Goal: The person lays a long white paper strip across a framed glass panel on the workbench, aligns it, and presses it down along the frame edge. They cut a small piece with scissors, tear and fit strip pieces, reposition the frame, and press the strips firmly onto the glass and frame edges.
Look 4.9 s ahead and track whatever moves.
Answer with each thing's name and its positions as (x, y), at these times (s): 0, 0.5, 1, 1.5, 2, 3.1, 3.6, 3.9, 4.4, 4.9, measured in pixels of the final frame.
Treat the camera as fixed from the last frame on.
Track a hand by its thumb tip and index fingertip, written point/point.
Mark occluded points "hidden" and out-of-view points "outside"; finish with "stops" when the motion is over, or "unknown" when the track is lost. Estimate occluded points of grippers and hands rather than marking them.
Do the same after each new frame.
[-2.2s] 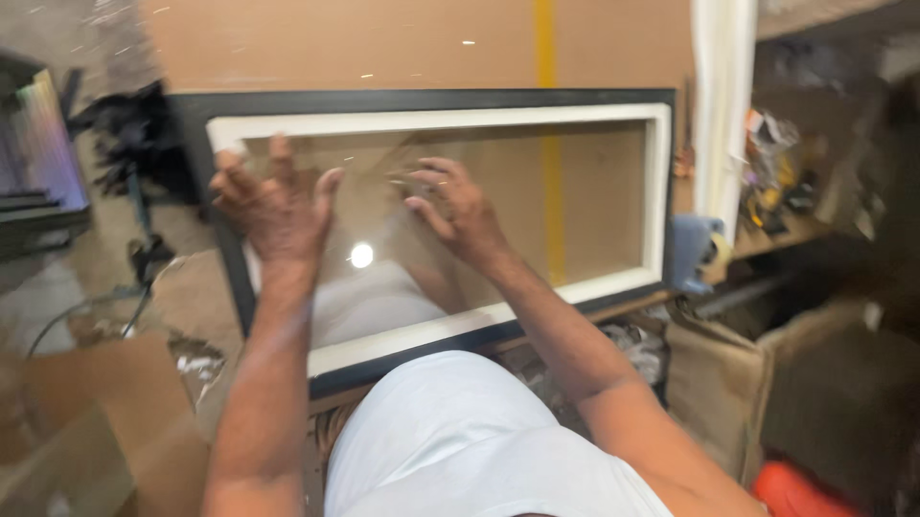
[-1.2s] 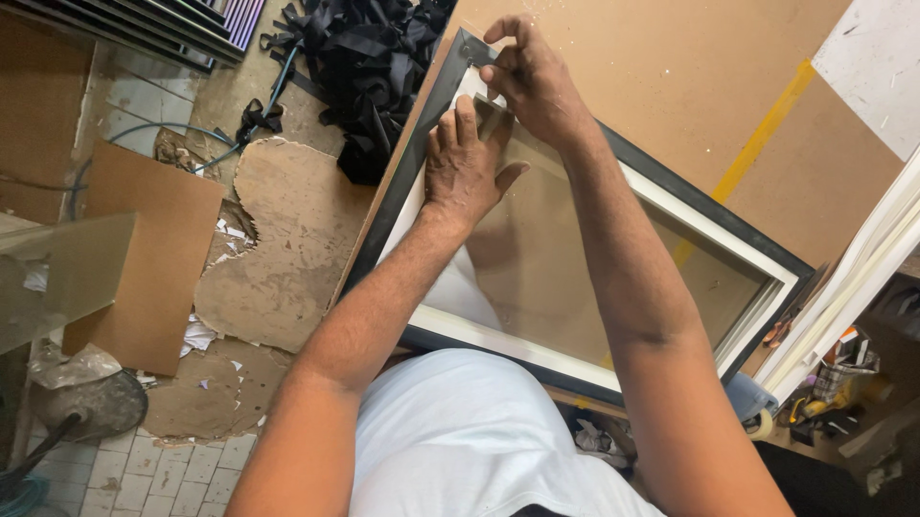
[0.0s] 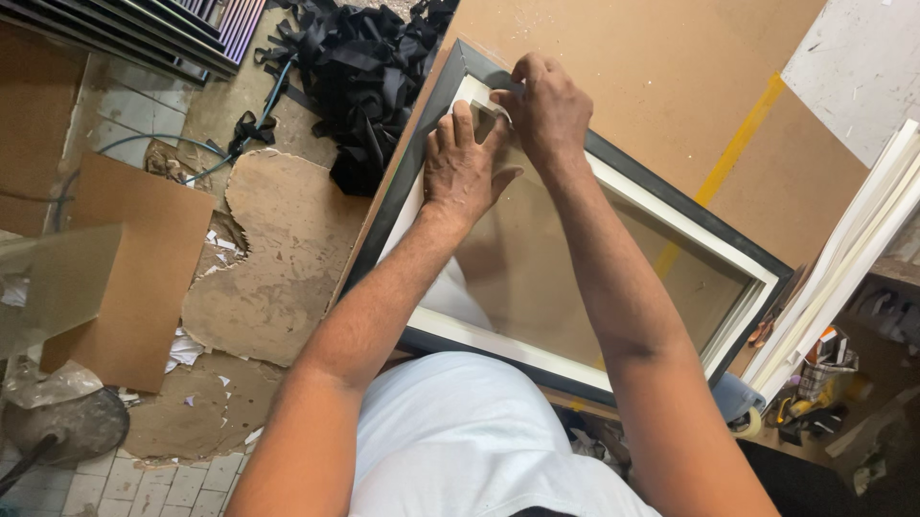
black framed glass panel with white lining: (553, 247) (553, 247) (553, 247) (523, 231) (537, 217) (579, 263) stops
black rectangular picture frame: hidden hidden hidden hidden hidden hidden hidden hidden outside (279, 73)
left hand: (523, 164)/(511, 98) (524, 162)/(509, 93) (546, 169)/(531, 104) (427, 276)/(382, 208) (390, 309)/(369, 275) (321, 310)/(326, 260) outside outside outside (169, 220)/(134, 179)
right hand: (477, 77)/(511, 64) (475, 92)/(451, 73) (510, 119)/(508, 84) (672, 390)/(717, 400) (661, 414)/(682, 414) (642, 399)/(677, 405) unknown

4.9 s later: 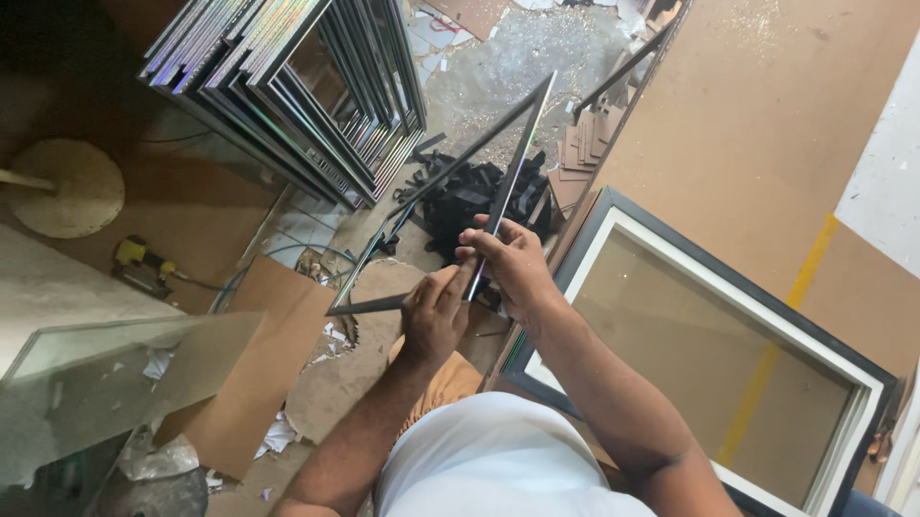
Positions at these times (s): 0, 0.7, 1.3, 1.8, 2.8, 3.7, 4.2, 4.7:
black rectangular picture frame: (446, 208) (581, 296) (603, 297) (607, 303) (662, 298) stops
clear glass pane: hidden hidden hidden hidden hidden (18, 451) (9, 443) outside
left hand: (467, 286)/(476, 257) (471, 389)/(488, 387) (554, 403)/(568, 366) (520, 382)/(536, 336) (462, 395)/(452, 365) outside outside outside
right hand: (474, 228)/(476, 216) (865, 490)/(861, 497) (845, 494)/(868, 497) outside (745, 500)/(774, 505) (421, 501)/(409, 500) outside (397, 499)/(408, 480)

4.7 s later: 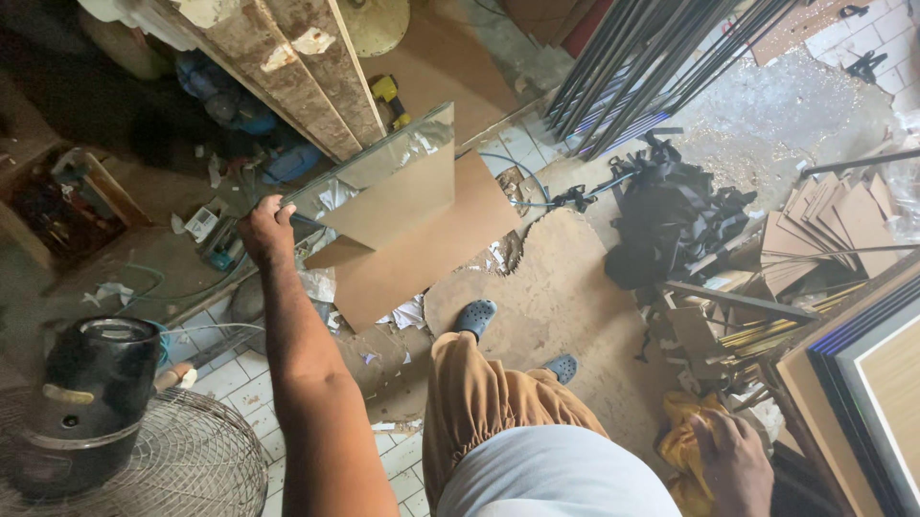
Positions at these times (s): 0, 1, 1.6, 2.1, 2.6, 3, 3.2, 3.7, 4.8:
clear glass pane: (377, 184) (383, 182) (384, 240) (353, 260) (358, 243) (348, 240) (341, 249) (368, 267) (904, 428)
left hand: (299, 186)/(282, 176) (299, 191)/(284, 188) (322, 247)/(312, 248) (305, 278)/(288, 277) (292, 273)/(282, 278) (301, 278)/(290, 283) (302, 283)/(292, 288) (300, 305)/(304, 301) (775, 242)/(753, 253)
right hand: (691, 419)/(703, 407) (617, 354)/(629, 340) (418, 262)/(425, 240) (341, 270)/(350, 261) (335, 257)/(344, 248) (316, 224)/(328, 211) (319, 243)/(308, 207) (394, 251)/(399, 245) outside

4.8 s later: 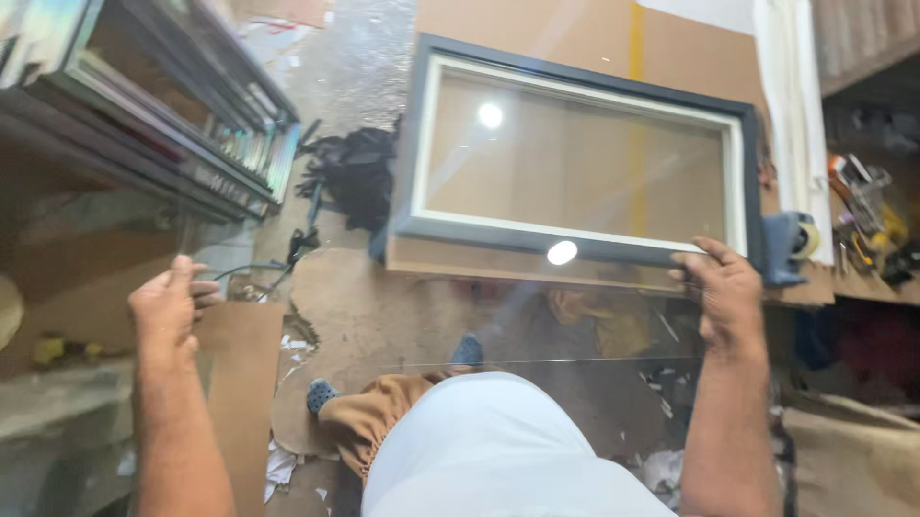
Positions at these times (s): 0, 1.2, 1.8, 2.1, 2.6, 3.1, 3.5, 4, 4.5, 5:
black rectangular picture frame: (582, 158) (582, 158) (582, 158) (582, 158) (582, 158) (582, 158) (582, 158) (582, 158) (552, 185) (559, 189)
clear glass pane: (446, 237) (536, 179) (548, 176) (544, 177) (540, 186) (570, 177) (571, 171) (571, 171) (571, 164) (582, 164)
left hand: (187, 239)/(208, 251) (464, 134)/(455, 106) (471, 137)/(460, 117) (464, 140)/(451, 122) (456, 147)/(440, 123) (469, 139)/(450, 106) (433, 161)/(415, 130) (403, 215)/(375, 197) (487, 69)/(442, 30) (481, 58)/(463, 30)
right hand: (689, 257)/(696, 239) (753, 204)/(770, 182) (747, 205)/(764, 180) (748, 206)/(764, 182) (741, 205)/(758, 179) (745, 180)/(755, 156) (745, 220)/(769, 203) (728, 231)/(734, 239) (735, 232)/(754, 235) (742, 237)/(760, 235)

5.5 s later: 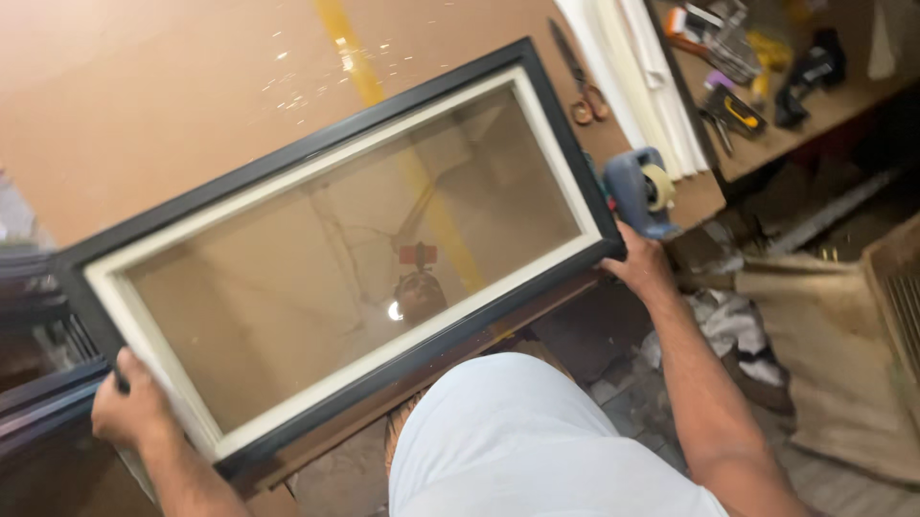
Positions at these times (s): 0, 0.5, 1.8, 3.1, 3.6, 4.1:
black rectangular picture frame: (345, 251) (356, 233) stops
clear glass pane: (345, 251) (356, 233) stops
long white paper strip: hidden hidden (690, 84) outside outside outside
right hand: (592, 263)/(611, 211) (604, 267)/(624, 229) (744, 221)/(751, 193) unknown

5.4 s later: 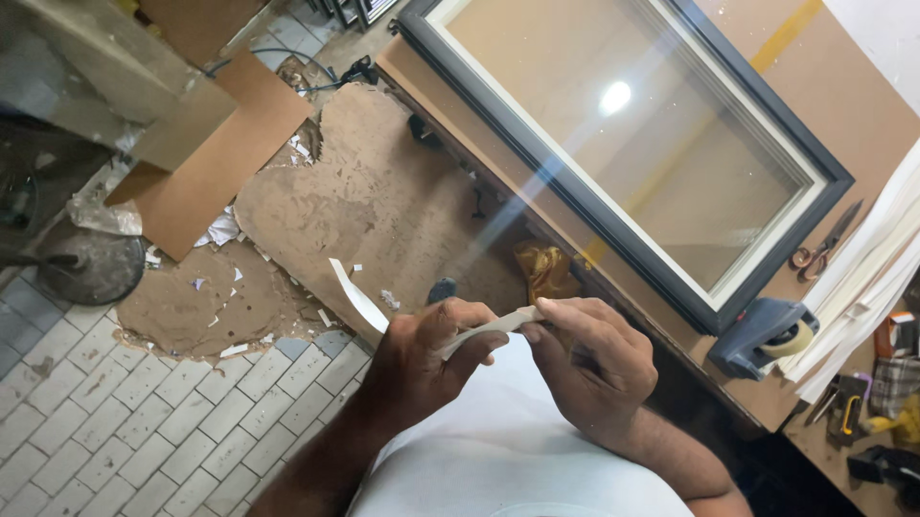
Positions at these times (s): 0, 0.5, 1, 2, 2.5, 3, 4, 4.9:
long white paper strip: (453, 339) (505, 327) (542, 334) (604, 349) (587, 404) (583, 434) (652, 451) (640, 424)
scissors with copper handles: (824, 244) (824, 244) (824, 244) (824, 243) hidden hidden (666, 354) (650, 345)
left hand: (503, 343)/(491, 313) (522, 340)/(524, 316) (556, 347)/(556, 328) (648, 375)/(639, 357) (602, 424)/(579, 393) (600, 448)/(572, 416) (678, 458)/(660, 435) (657, 439)/(634, 415)
right hand: (524, 329)/(543, 302) (531, 343)/(557, 299) (574, 344)/(586, 328) (807, 244)/(819, 254) unknown

